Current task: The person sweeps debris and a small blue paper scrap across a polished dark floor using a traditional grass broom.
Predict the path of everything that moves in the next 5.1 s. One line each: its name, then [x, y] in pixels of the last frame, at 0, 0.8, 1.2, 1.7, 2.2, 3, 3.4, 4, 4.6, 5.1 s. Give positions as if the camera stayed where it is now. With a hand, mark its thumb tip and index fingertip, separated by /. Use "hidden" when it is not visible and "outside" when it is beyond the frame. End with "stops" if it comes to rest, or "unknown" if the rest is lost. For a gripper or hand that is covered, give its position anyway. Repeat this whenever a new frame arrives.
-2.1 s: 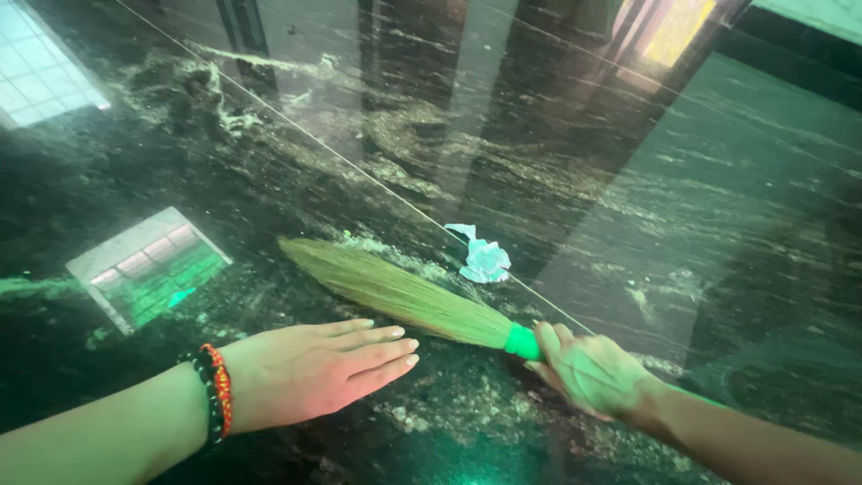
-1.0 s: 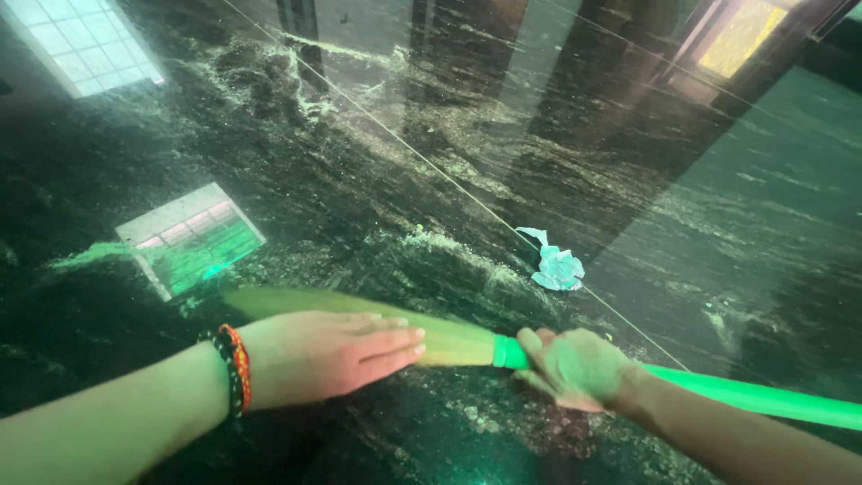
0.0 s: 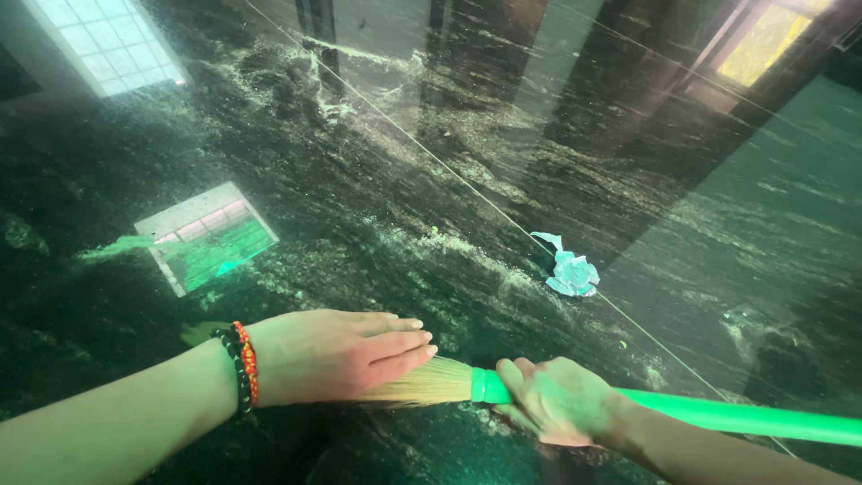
grass broom with green handle: [485, 385] [506, 328] [404, 323] [268, 346] [210, 372] [215, 365] [226, 360] [299, 314] [234, 375] [212, 348]
left hand: [378, 374]/[431, 349] [367, 363]/[418, 337] [352, 340]/[381, 293] [233, 339]/[237, 330] [191, 355]/[114, 341] [214, 358]/[148, 367] [193, 379]/[139, 356] [204, 382]/[152, 354] [200, 387]/[114, 375] [198, 387]/[122, 370]
right hand: [505, 412]/[524, 388] [517, 355]/[535, 331] [411, 355]/[433, 326] [275, 381]/[304, 352] [252, 416]/[224, 356] [249, 400]/[232, 351] [255, 398]/[247, 342] [319, 356]/[320, 304] [273, 411]/[255, 359] [249, 381]/[236, 330]

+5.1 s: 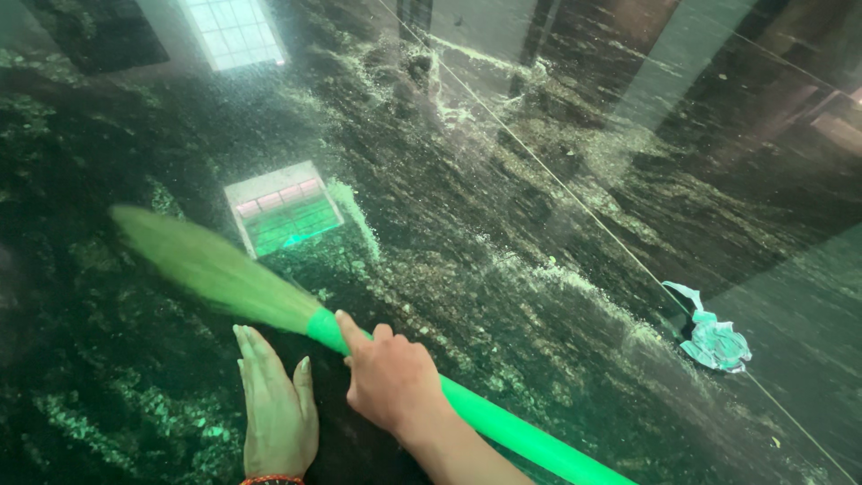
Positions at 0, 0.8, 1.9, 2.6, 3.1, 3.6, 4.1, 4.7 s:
grass broom with green handle: [323, 326] [452, 271] [514, 309] [619, 317] [574, 383] [578, 340] [622, 334] [590, 374]
left hand: [305, 360]/[245, 331] [305, 361]/[251, 328] [349, 352]/[314, 308] [361, 338]/[319, 306] [386, 339]/[358, 304] [414, 320]/[397, 278] [420, 288]/[404, 243] [439, 255]/[427, 223]
right hand: [352, 365]/[345, 313] [463, 309]/[475, 268] [530, 353]/[535, 303] [659, 373]/[653, 306] [610, 442]/[600, 373] [604, 392]/[601, 336] [649, 390]/[649, 327] [621, 429]/[614, 370]

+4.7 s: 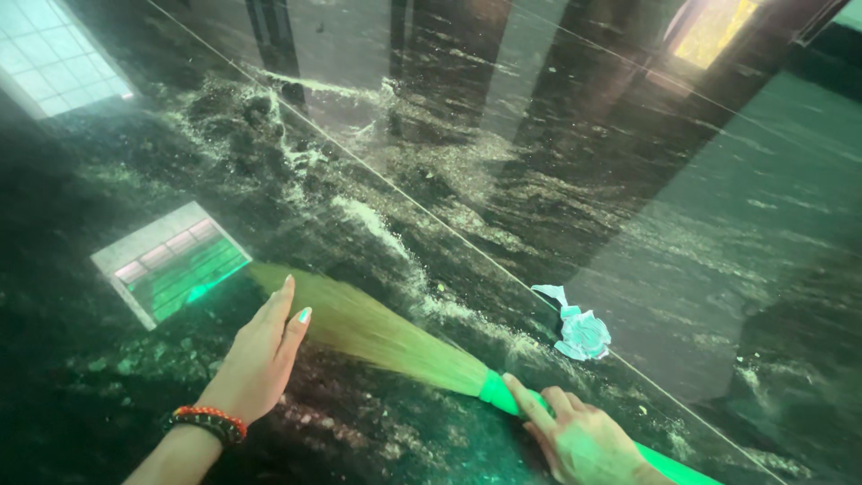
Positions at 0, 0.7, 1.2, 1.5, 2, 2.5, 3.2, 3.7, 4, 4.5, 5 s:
grass broom with green handle: [493, 388] [508, 362] [507, 414] [527, 356] [482, 358] [457, 341] [488, 284] [348, 380] [342, 336] [389, 300] [319, 298]
left hand: [305, 317]/[288, 281] [284, 302]/[278, 276] [276, 295]/[276, 274] [279, 293]/[281, 274] [269, 291]/[264, 261] [271, 303]/[269, 272] [271, 303]/[267, 267] [273, 302]/[270, 266] [272, 301]/[270, 266] [257, 294]/[249, 260] [273, 291]/[269, 274]
right hand: [532, 433]/[512, 379] [537, 415]/[526, 350] [549, 450]/[523, 402] [558, 403]/[543, 343] [516, 406]/[502, 346] [494, 386]/[472, 327] [531, 337]/[518, 269] [389, 423]/[363, 365] [382, 385]/[364, 325] [409, 339]/[409, 288] [346, 344]/[343, 287]

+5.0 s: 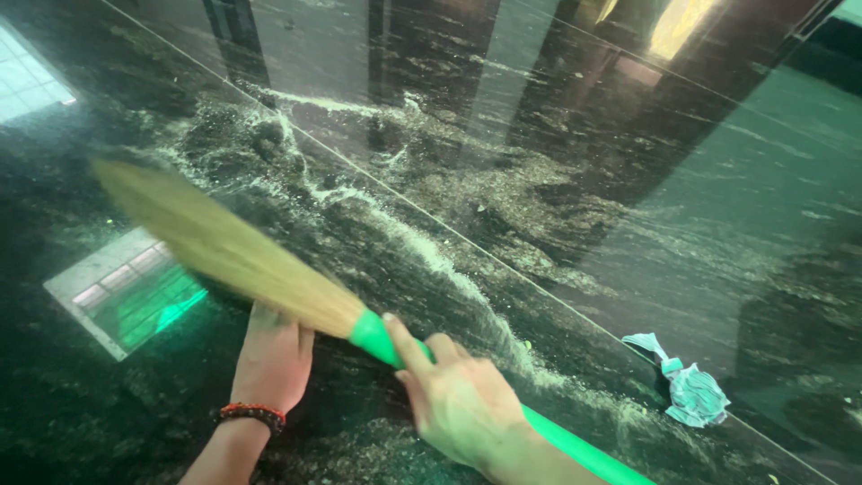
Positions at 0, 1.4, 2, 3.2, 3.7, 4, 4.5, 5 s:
grass broom with green handle: [369, 331] [342, 278] [398, 291] [513, 318] [605, 401] [639, 428] outside outside
left hand: [307, 320]/[300, 302] [325, 334]/[315, 298] [326, 328]/[297, 286] [369, 320]/[351, 254] [510, 339]/[512, 281] [560, 366]/[559, 293] [671, 484]/[668, 390] outside
right hand: [401, 381]/[393, 318] [365, 310]/[365, 264] [419, 334]/[423, 283] [570, 389]/[552, 305] [660, 471]/[628, 384] outside/[672, 409] outside outside

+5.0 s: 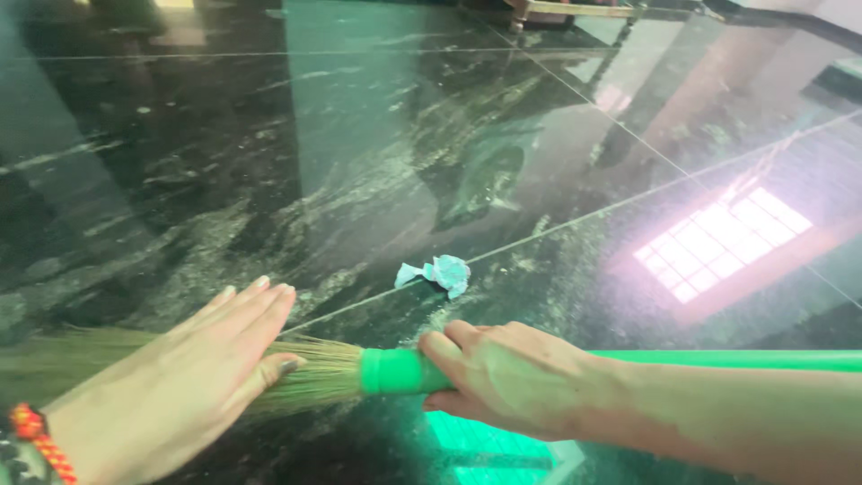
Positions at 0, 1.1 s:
grass broom with green handle: [382, 372] [216, 432]
left hand: [283, 368]/[281, 293] [195, 484]/[230, 366]
right hand: [437, 413]/[442, 365] [246, 470]/[283, 423]

